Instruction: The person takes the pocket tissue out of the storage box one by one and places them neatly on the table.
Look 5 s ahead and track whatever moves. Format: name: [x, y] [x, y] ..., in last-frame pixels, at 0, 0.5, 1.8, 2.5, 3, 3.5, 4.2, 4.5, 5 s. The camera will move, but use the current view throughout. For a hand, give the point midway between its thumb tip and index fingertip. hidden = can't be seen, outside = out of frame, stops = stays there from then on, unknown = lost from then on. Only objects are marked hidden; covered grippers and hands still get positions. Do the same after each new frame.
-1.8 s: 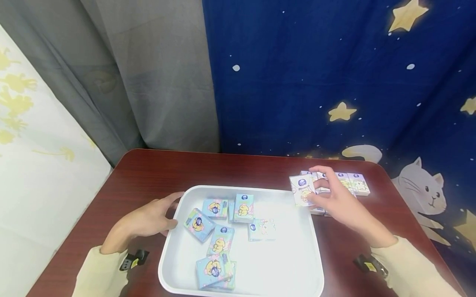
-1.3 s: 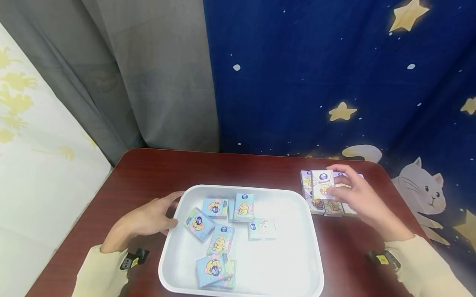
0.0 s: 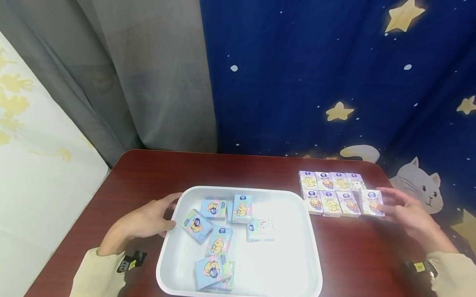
blue tissue pack with yellow cartoon: [242, 208] [242, 208] [242, 208] [242, 208] [242, 208] [242, 208] [242, 213] [247, 212] [255, 208]
right hand: [373, 199] [373, 201] [372, 196] [305, 196] [263, 199] [241, 201] [234, 210] [240, 209] [249, 204]

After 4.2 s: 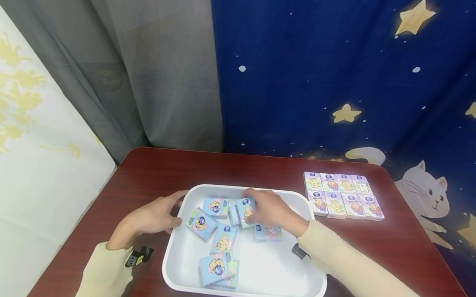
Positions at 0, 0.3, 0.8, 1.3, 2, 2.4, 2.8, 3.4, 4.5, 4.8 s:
blue tissue pack with yellow cartoon: [247, 212] [252, 211] [260, 207] [276, 206] [306, 206] [321, 213] [331, 219] [327, 229] stops
right hand: [239, 209] [245, 209] [255, 203] [271, 200] [302, 201] [318, 208] [329, 215] [327, 226] stops

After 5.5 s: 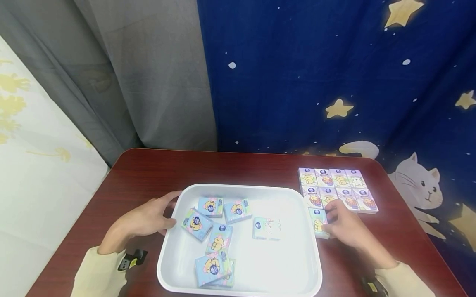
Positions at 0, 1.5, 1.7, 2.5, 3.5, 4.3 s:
right hand: [321, 219] [321, 219] [320, 217] [286, 209] [256, 227] [257, 229]

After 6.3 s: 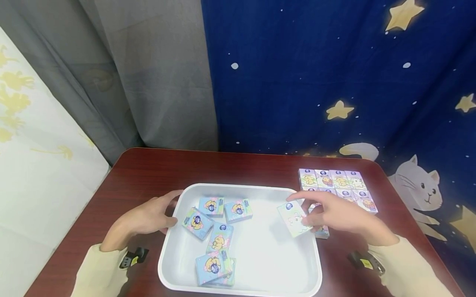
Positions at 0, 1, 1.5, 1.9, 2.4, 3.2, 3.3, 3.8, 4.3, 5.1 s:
blue tissue pack with white cartoon: [295, 218] [328, 219] [341, 224] [341, 226] [340, 226] [338, 224] stops
right hand: [290, 213] [326, 216] [339, 222] [340, 223] [338, 222] [340, 221] [340, 221] [340, 218] [328, 208] [284, 212]

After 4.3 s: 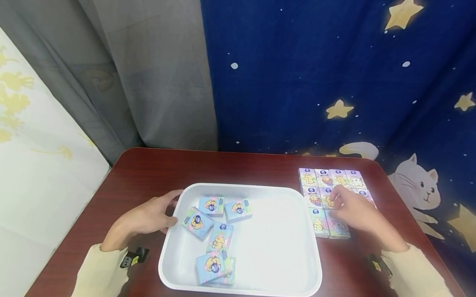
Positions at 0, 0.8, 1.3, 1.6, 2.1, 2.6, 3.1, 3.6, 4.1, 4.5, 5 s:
blue tissue pack with central round logo: [212, 266] [212, 266] [212, 266] [212, 266] [212, 266] [212, 266] [215, 267] [218, 266] [225, 265] [238, 254] [256, 235]
right hand: [328, 207] [285, 212] [263, 225] [244, 234] [210, 256] [204, 270] [207, 272] [211, 270] [218, 259] [231, 250] [251, 229]

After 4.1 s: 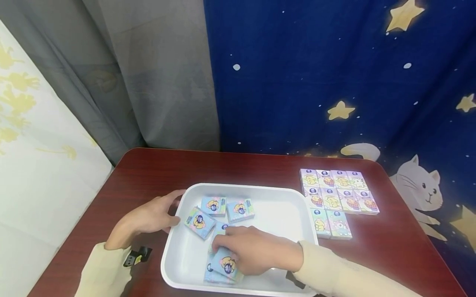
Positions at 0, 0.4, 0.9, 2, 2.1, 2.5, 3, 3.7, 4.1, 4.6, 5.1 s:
blue tissue pack with central round logo: [227, 265] [239, 254] [258, 235] [300, 212] [304, 211] [322, 210] [340, 211] [359, 215] [363, 221] [362, 225] [361, 225]
right hand: [221, 258] [233, 249] [253, 229] [298, 206] [303, 205] [321, 204] [339, 205] [358, 211] [365, 218] [361, 221] [362, 220]

